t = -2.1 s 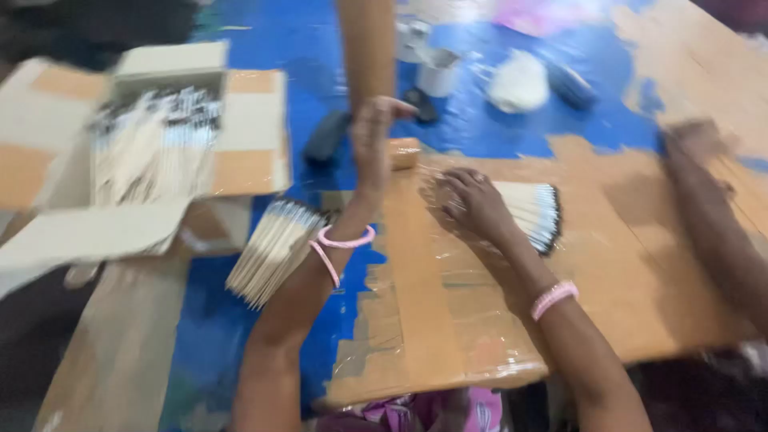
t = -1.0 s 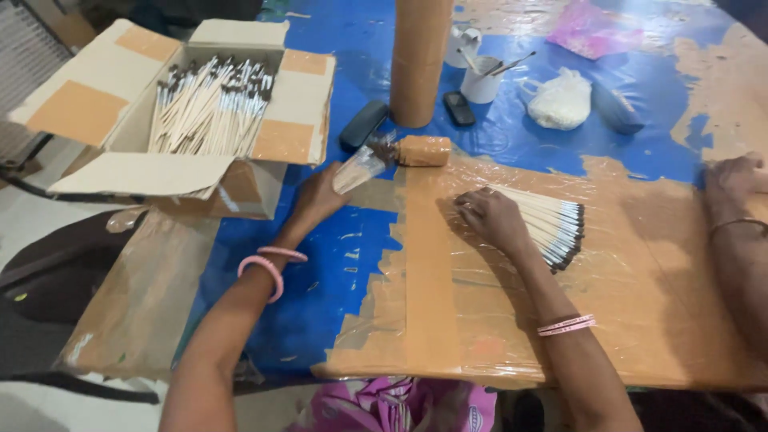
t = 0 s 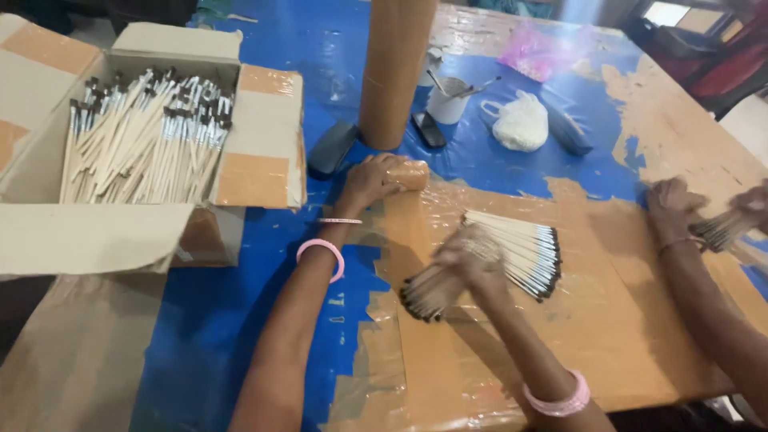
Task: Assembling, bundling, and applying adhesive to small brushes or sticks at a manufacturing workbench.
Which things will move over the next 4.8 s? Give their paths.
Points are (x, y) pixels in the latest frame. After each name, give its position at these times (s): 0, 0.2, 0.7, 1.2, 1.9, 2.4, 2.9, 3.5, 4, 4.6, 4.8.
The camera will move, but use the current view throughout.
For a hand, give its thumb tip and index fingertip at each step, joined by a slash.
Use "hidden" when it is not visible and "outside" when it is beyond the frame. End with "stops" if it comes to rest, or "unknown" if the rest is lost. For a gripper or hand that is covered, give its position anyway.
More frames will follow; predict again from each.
bundle of wooden-handled brushes: (446, 278) (435, 219) (421, 240) (464, 298) outside (451, 365) (425, 332) (547, 375) (465, 311) (407, 219) (395, 164)
small roll of brown tape: (402, 175) (384, 178) (354, 161) (342, 156) (340, 164) (360, 154) (352, 156) (373, 155) (348, 159) (339, 152) (342, 159)
left hand: (399, 187)/(402, 156) (405, 192)/(407, 161) (393, 179)/(395, 152) (389, 179)/(389, 147) (383, 180)/(384, 151) (390, 178)/(390, 147) (388, 181)/(387, 151) (386, 178)/(388, 149) (384, 179)/(382, 146) (385, 176)/(382, 145) (383, 170)/(378, 160)
right hand: (455, 252)/(456, 245) (425, 199)/(436, 194) (420, 202)/(426, 215) (461, 279)/(461, 274) (476, 372)/(478, 376) (456, 320)/(447, 314) (440, 314)/(437, 307) (525, 386)/(525, 372) (460, 305)/(472, 295) (411, 199)/(424, 188) (384, 151)/(392, 151)

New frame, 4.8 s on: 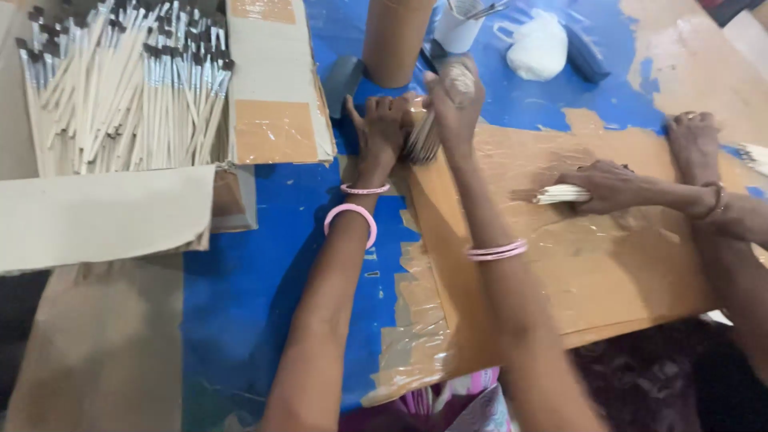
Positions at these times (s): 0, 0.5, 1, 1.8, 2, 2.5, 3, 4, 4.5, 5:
bundle of wooden-handled brushes: (438, 114) (596, 357) (430, 120) (564, 278) (582, 295) (453, 197) (499, 335) (504, 327) (472, 198) (494, 314)
left hand: (404, 118)/(400, 107) (409, 125)/(411, 92) (399, 114)/(401, 93) (408, 131)/(408, 92) (403, 132)/(403, 92) (402, 130)/(402, 93) (404, 131)/(406, 95) (402, 130)/(403, 94) (407, 128)/(407, 90) (403, 123)/(402, 84)
right hand: (420, 98)/(428, 97) (533, 327)/(543, 315) (423, 87)/(430, 95) (541, 281)/(567, 278) (540, 285)/(556, 287) (451, 171)/(465, 159) (493, 341)/(488, 324) (492, 305)/(496, 289) (476, 180)/(488, 178) (526, 264)/(512, 251)

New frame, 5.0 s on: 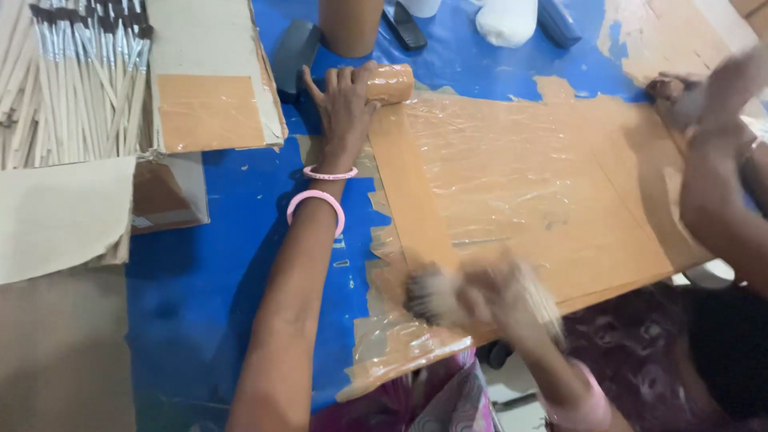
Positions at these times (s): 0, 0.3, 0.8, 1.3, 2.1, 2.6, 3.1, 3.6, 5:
bundle of wooden-handled brushes: (480, 300) (550, 351) (564, 198) stops
bundle of wooden-handled brushes: hidden hidden hidden outside outside outside (359, 175) (454, 238) (505, 198)
small roll of brown tape: (383, 84) (397, 95) (425, 117) stops
left hand: (377, 106)/(372, 64) (388, 113)/(385, 70) (487, 148)/(480, 126) (21, 61)/outside outside unknown
right hand: (510, 248)/(496, 236) (538, 346)/(541, 343) (469, 183)/(479, 146) (470, 191)/(468, 171) (471, 186)/(469, 174) (469, 185)/(467, 173) (472, 179)/(468, 167) (456, 239)/(467, 227) (492, 175)/(493, 167)

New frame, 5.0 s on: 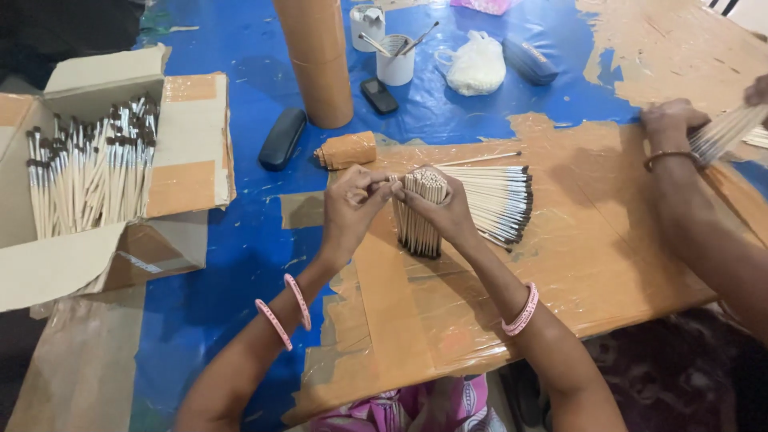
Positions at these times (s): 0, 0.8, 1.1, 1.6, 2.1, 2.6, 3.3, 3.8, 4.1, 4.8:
bundle of wooden-handled brushes: (421, 211) (430, 209) (424, 211) (450, 224) (378, 185) (438, 314) (370, 225) (378, 218) (384, 217) (384, 215)
left hand: (391, 186)/(392, 175) (135, 126)/(123, 126) (60, 198)/(29, 188) (353, 166)/(345, 133) (366, 161)/(355, 134) (356, 159)/(350, 130) (348, 162)/(343, 140) (344, 192)/(340, 179) (265, 212)/(258, 208) (312, 158)/(315, 149)
right hand: (402, 192)/(406, 186) (410, 185)/(418, 177) (402, 191)/(412, 182) (445, 208)/(457, 191) (369, 151)/(375, 154) (426, 293)/(431, 278) (352, 208)/(362, 197) (360, 202)/(364, 191) (362, 197)/(372, 191) (361, 194)/(375, 189)

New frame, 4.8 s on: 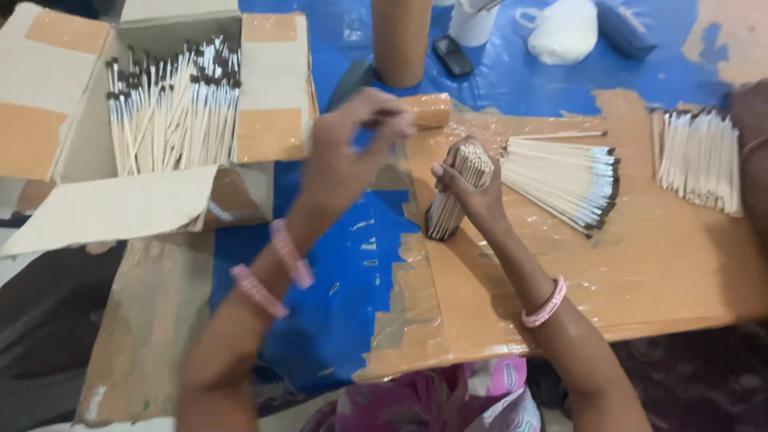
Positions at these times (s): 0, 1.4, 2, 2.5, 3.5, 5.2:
bundle of wooden-handled brushes: (457, 190) (463, 190) (438, 158) (579, 395) (521, 296) (428, 168)
left hand: (406, 121)/(407, 112) (427, 128)/(423, 96) (418, 132)/(414, 102) (419, 135)/(416, 97) (414, 139)/(408, 102) (413, 133)/(406, 106)
right hand: (435, 166)/(450, 162) (465, 164)/(468, 162) (424, 131)/(435, 130) (560, 364)/(552, 358) (506, 293)/(513, 279) (418, 128)/(427, 129)

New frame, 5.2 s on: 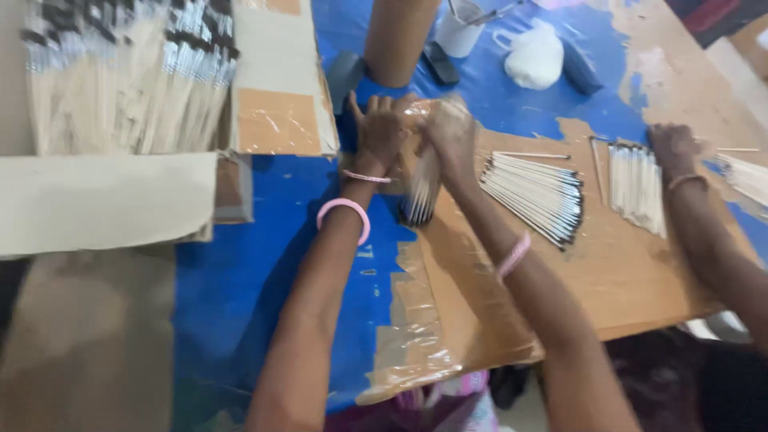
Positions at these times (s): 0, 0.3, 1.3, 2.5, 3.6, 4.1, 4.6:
bundle of wooden-handled brushes: (432, 166) (458, 254) (432, 207) (524, 302) (498, 216) (470, 262) (491, 213)
right hand: (427, 122)/(437, 125) (461, 230)/(459, 226) (431, 192)/(434, 188) (489, 278)/(497, 258) (488, 201)/(491, 208) (472, 239)/(478, 223) (479, 207)/(496, 195)

